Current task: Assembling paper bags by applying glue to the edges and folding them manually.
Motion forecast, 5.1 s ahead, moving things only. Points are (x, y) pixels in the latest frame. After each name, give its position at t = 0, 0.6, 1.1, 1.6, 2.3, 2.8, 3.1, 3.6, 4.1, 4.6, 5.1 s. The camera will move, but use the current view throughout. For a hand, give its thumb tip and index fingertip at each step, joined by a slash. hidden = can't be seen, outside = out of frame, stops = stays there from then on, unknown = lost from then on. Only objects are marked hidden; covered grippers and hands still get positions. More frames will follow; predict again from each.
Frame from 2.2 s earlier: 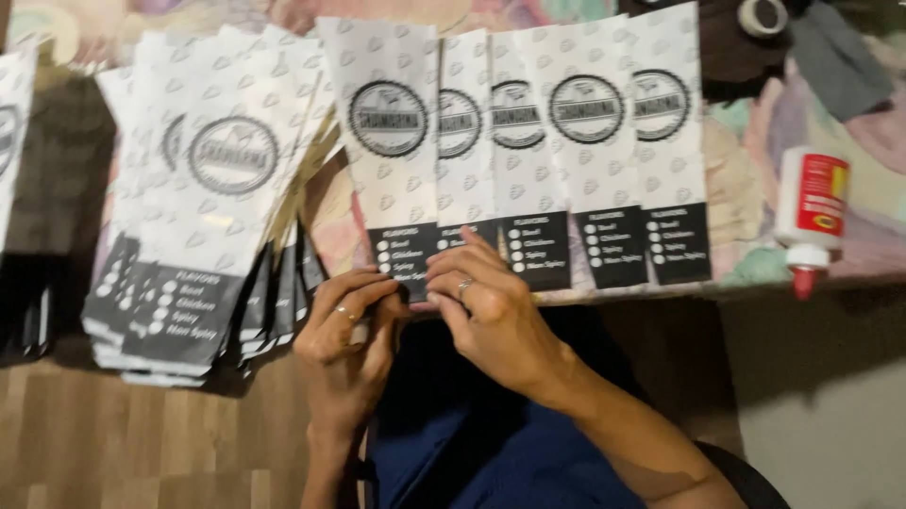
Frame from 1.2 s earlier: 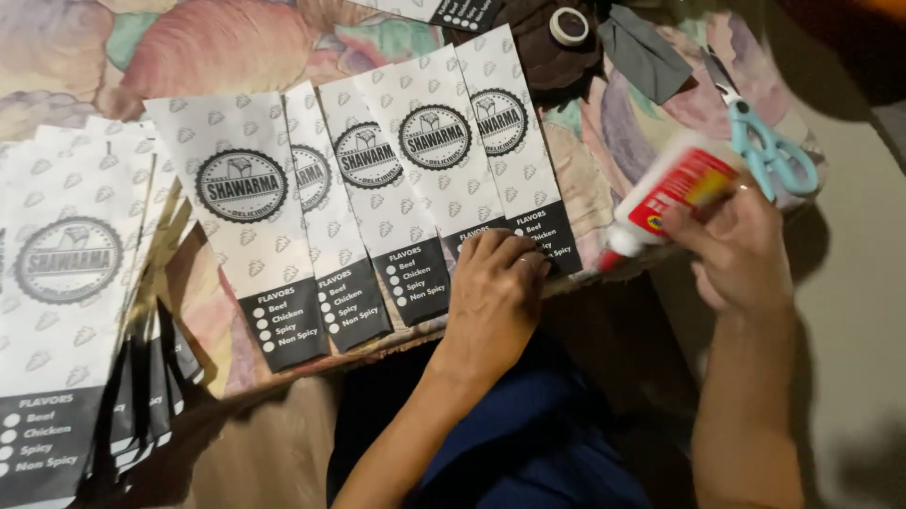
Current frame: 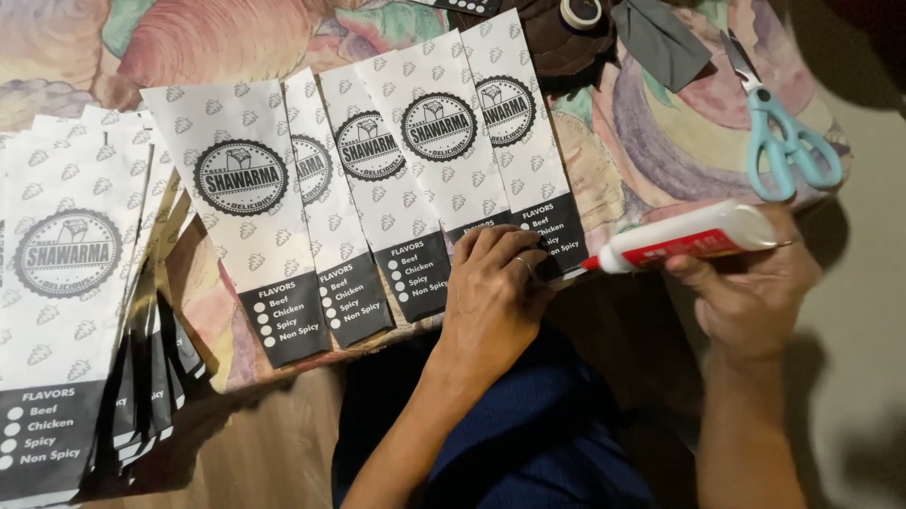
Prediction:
white glue bottle with red cap: (684, 238) (688, 241) (687, 238) (671, 236) (666, 237) (624, 245) (620, 245) (622, 243) (612, 246) (608, 251) (580, 261)
shawarma paper bag: (449, 167) (449, 167) (449, 167) (431, 170) (469, 170) (468, 167) (467, 168) (458, 168) stops
left hand: (553, 278)/(544, 257) (554, 266)/(545, 258) (521, 274)/(542, 253) (499, 273)/(501, 246) (471, 279)/(491, 247) (496, 286)/(493, 260) (484, 288)/(490, 257) (489, 281)/(488, 262) (496, 306)/(490, 261) (502, 304)/(490, 263) (479, 278)/(489, 265)
right hand: (663, 262)/(711, 215) (684, 262)/(727, 214) (685, 257)/(736, 214) (676, 254)/(698, 219) (669, 255)/(701, 212) (627, 264)/(665, 231) (626, 265)/(663, 228) (631, 262)/(666, 218) (612, 263)/(652, 232) (604, 264)/(646, 235) (578, 278)/(620, 243)

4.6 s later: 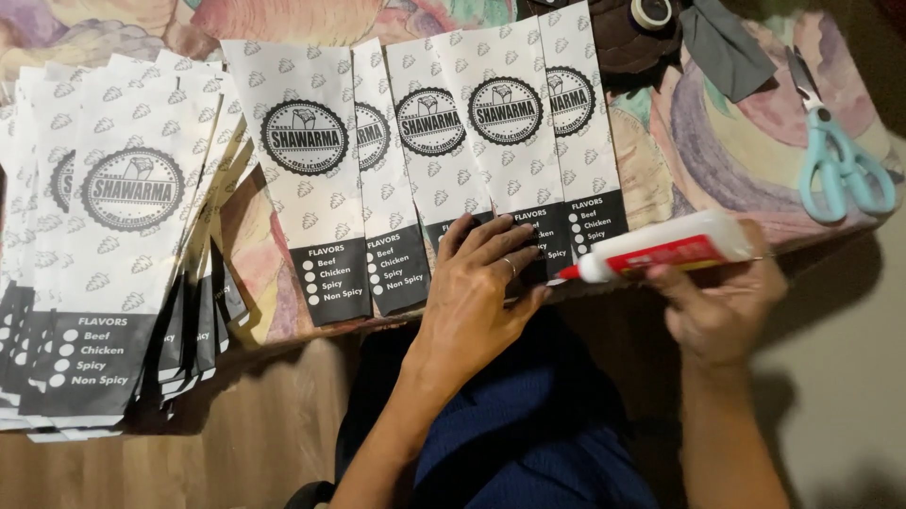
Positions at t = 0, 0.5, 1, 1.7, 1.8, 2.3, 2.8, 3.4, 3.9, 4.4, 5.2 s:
white glue bottle with red cap: (661, 249) (632, 256) (703, 251) (549, 259) (533, 263) (584, 256) (594, 251) (512, 249) (437, 269) (486, 261) (503, 247)
left hand: (547, 290)/(539, 249) (528, 262)/(539, 251) (507, 262)/(519, 239) (465, 306)/(461, 274) (464, 305)/(461, 275) (464, 285)/(459, 274) (438, 281)/(454, 276) (396, 307)/(390, 286) (395, 324)/(374, 285) (385, 303)/(375, 287) (312, 308)/(303, 290)
right hand: (653, 263)/(699, 239) (627, 273)/(672, 244) (705, 265)/(729, 228) (547, 279)/(592, 241) (532, 285)/(575, 245) (578, 273)/(630, 240) (594, 265)/(639, 244) (517, 270)/(566, 225) (444, 293)/(474, 250) (488, 283)/(531, 240) (511, 259)/(561, 213)

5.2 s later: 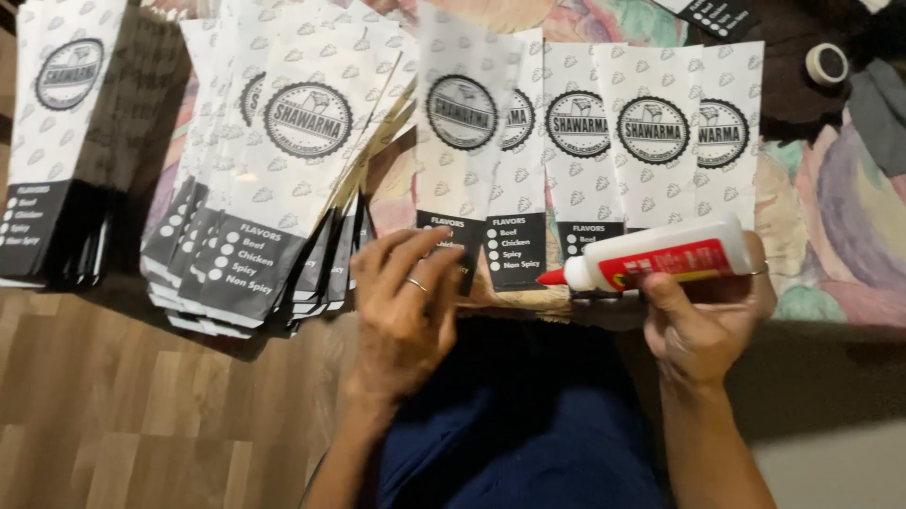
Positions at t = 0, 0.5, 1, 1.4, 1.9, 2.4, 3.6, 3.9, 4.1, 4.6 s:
white glue bottle with red cap: (653, 259) (537, 257) (529, 258) (484, 249) (532, 262) (532, 264) (873, 248) stops
shawarma paper bag: (457, 148) (470, 150) (465, 146) (465, 146) (465, 148) (467, 147) (485, 148) stops
left hand: (455, 270)/(459, 251) (435, 279)/(441, 246) (424, 290)/(437, 236) (420, 301)/(433, 238) (434, 281)/(431, 238) (409, 279)/(435, 240) (745, 298)/(746, 279) (737, 298)/(731, 287) (726, 298)/(719, 295) (707, 292)/(701, 293)
right hand: (647, 273)/(712, 241) (534, 275)/(576, 245) (523, 274)/(565, 245) (485, 271)/(523, 232) (527, 281)/(572, 247) (525, 282)/(571, 246) (743, 306)/(748, 292) (753, 308)/(759, 299) (755, 305)/(758, 300) (750, 290)/(766, 291)

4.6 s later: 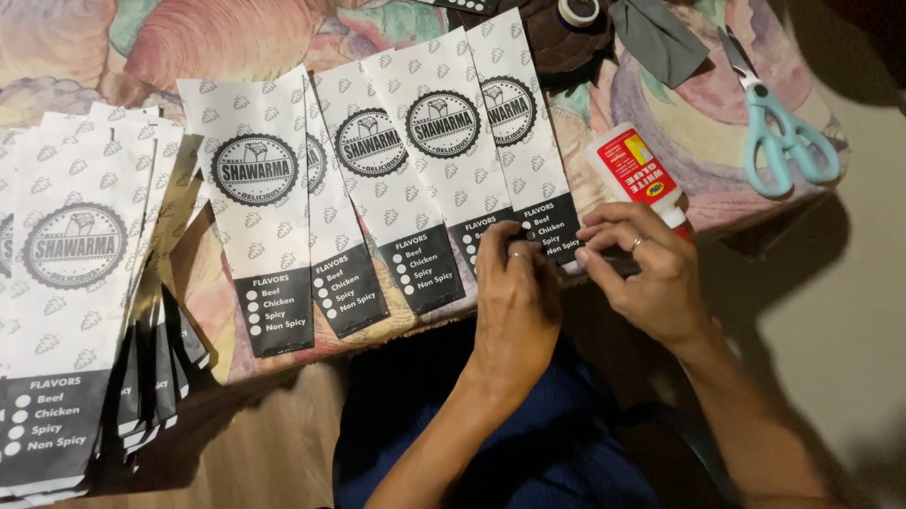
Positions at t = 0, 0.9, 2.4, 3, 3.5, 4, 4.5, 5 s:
shawarma paper bag: (456, 164) (456, 164) (462, 168) (462, 168) (461, 164) (460, 168) (461, 183) (502, 147)
left hand: (547, 261)/(540, 264) (553, 267)/(542, 249) (488, 298)/(484, 294) (487, 287)/(475, 283) (507, 273)/(485, 268) (469, 301)/(488, 282) (415, 328)/(402, 304) (424, 317)/(413, 291)
right hand: (574, 249)/(586, 245) (570, 236)/(581, 225) (532, 286)/(528, 277) (500, 271)/(522, 256) (515, 263)/(521, 252) (534, 255)/(521, 254) (493, 274)/(481, 244) (486, 274)/(472, 241)

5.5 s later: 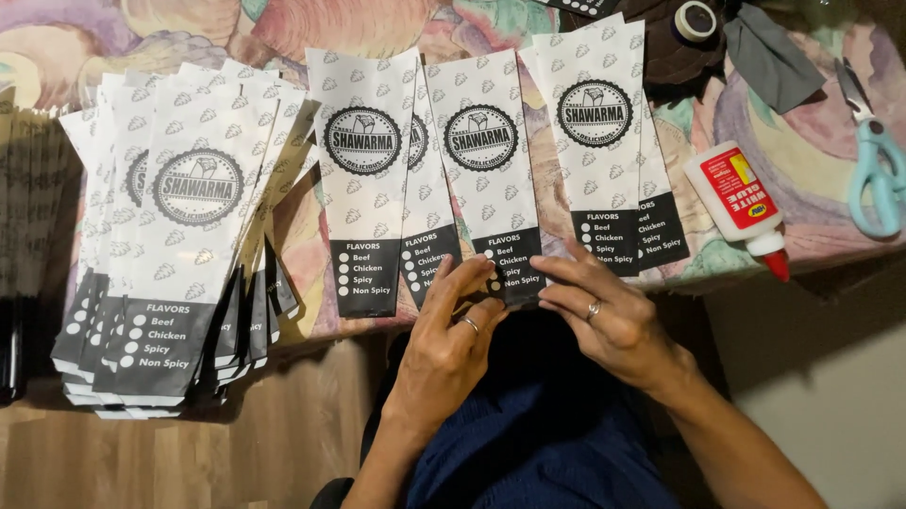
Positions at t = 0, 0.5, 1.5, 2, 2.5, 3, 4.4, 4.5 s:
left hand: (502, 308)/(496, 302) (498, 294)/(489, 290) (450, 318)/(447, 302) (426, 314)/(419, 297) (426, 309)/(417, 312) (426, 303)/(414, 309) (413, 325)/(390, 281) (403, 324)/(381, 282)
right hand: (543, 302)/(539, 289) (534, 284)/(537, 280) (550, 266)/(537, 250) (462, 311)/(452, 288) (457, 298)/(460, 299) (443, 296)/(448, 279) (470, 292)/(446, 283) (437, 316)/(416, 303)

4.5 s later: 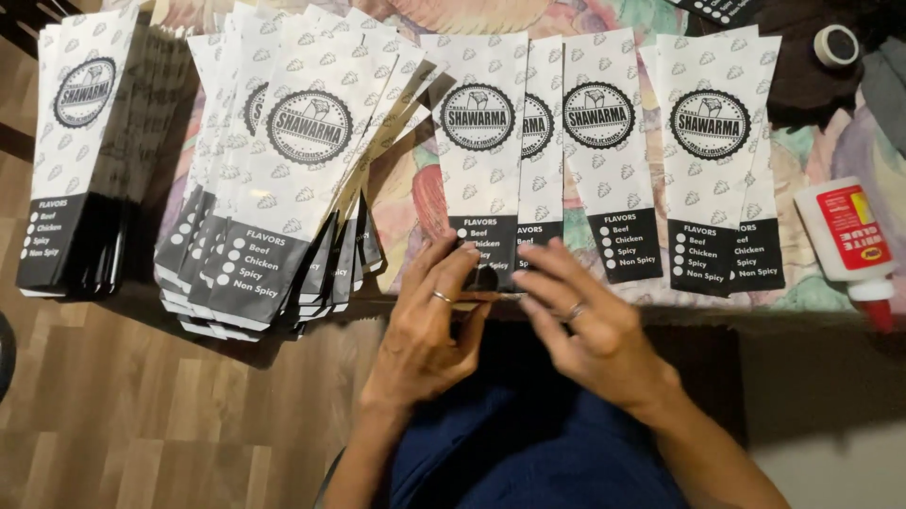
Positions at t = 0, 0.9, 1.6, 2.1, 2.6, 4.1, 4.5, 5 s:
shawarma paper bag: (478, 160) (458, 161) (457, 162) (450, 166) (471, 153) (588, 156) (596, 151) (603, 151)
shawarma paper bag: (541, 163) (541, 163) (541, 163) (541, 163) (541, 163) (645, 109) hidden hidden
shawarma paper bag: (709, 164) (709, 164) (709, 164) (709, 164) (709, 164) (708, 141) (638, 121) (648, 123)
shawarma paper bag: (759, 173) (759, 173) (759, 173) (759, 173) (759, 173) (745, 175) (725, 139) hidden
left hand: (487, 298)/(480, 252) (448, 293)/(448, 292) (449, 278)/(442, 263) (466, 275)/(439, 258) (434, 288)/(446, 264) (618, 215)/(570, 142) (595, 228)/(590, 151) (688, 263)/(627, 179)
right hand: (529, 295)/(514, 278) (482, 287)/(484, 286) (474, 271)/(486, 259) (483, 280)/(478, 259) (495, 289)/(449, 254) (680, 198)/(755, 147) (662, 179)/(746, 127) (651, 191)/(734, 112)

